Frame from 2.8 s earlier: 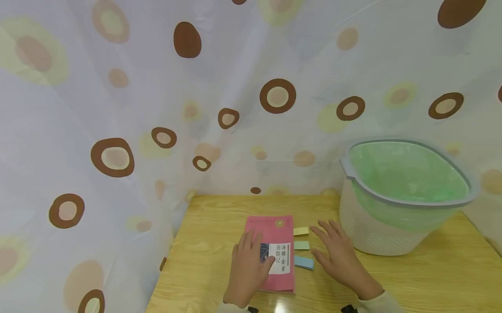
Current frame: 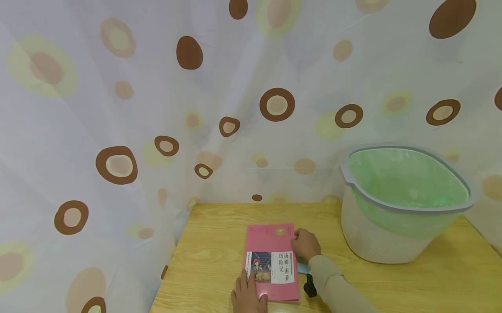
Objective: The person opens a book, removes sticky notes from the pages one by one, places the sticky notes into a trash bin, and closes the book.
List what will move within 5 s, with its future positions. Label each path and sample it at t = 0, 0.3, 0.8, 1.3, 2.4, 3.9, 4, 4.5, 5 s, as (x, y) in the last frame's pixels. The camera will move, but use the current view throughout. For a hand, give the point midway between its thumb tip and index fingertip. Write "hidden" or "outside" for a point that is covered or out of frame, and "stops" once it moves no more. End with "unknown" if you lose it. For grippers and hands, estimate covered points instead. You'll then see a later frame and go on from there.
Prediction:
pink paperback book: (271, 262) (271, 262) (271, 262) (271, 260) (268, 259) (249, 257) stops
left hand: (264, 277) (265, 277) (264, 277) (265, 278) (277, 261) (241, 258) (244, 259) stops
right hand: (299, 234) (299, 235) (298, 235) (295, 231) (273, 224) (259, 277) (260, 276) (263, 284) (264, 286)

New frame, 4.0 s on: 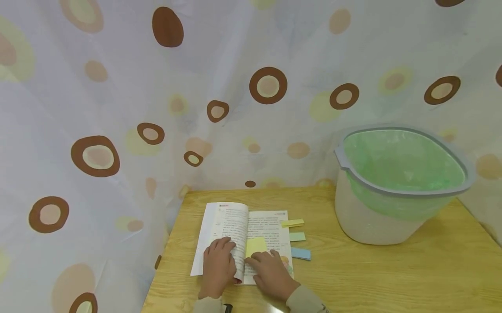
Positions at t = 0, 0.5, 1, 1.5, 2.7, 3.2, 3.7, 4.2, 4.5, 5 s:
left hand: (238, 246) (236, 249) (238, 249) (248, 257) stops
right hand: (255, 262) (258, 269) (259, 271) (259, 271) (260, 261) (276, 235) (293, 215) (290, 220) stops

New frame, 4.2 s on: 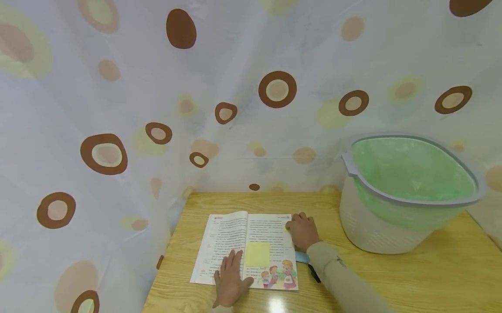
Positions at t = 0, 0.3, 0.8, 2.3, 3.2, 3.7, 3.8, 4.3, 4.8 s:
narrow yellow sticky tab: (290, 227) (290, 226) (290, 225) (294, 221) (354, 172) (419, 170) (419, 171) (405, 188) hidden
right hand: (294, 225) (294, 223) (292, 222) (296, 217) (354, 173) (417, 168) (418, 169) (421, 172) (420, 175)

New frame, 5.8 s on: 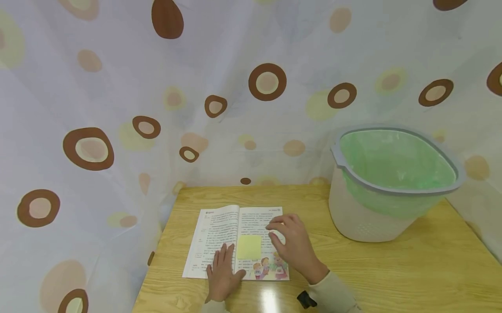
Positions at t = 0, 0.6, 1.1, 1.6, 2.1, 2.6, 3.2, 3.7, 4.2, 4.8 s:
square yellow sticky note: (249, 247) (249, 247) (246, 246) (246, 246) (247, 246) (248, 247) (254, 249) (256, 247) (259, 244) (264, 240)
right hand: (273, 229) (249, 244) (250, 247) (251, 245) (253, 242) (256, 241) (262, 240) (265, 236) (266, 235) (271, 228)

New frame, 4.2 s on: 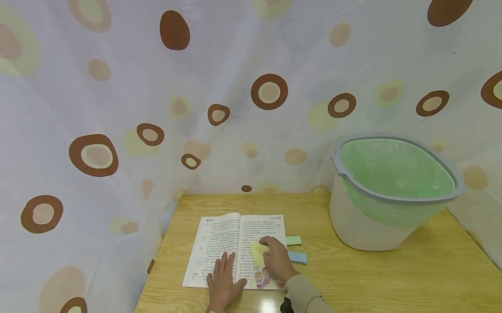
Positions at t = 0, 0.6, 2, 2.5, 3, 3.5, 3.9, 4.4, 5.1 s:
square yellow sticky note: (260, 253) (265, 249) (426, 166) (402, 173) (396, 176) (395, 181) hidden hidden hidden
right hand: (267, 244) (272, 236) (430, 157) (408, 167) (400, 169) (400, 170) (406, 167) (399, 185) (322, 228)

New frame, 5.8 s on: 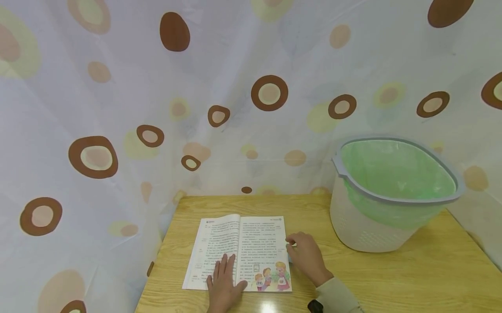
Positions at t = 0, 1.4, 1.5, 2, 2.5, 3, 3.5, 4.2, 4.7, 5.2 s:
right hand: (291, 240) (288, 239) (288, 238) (281, 229) (271, 235) (262, 243) (248, 256) (258, 257) (257, 263) (252, 270)

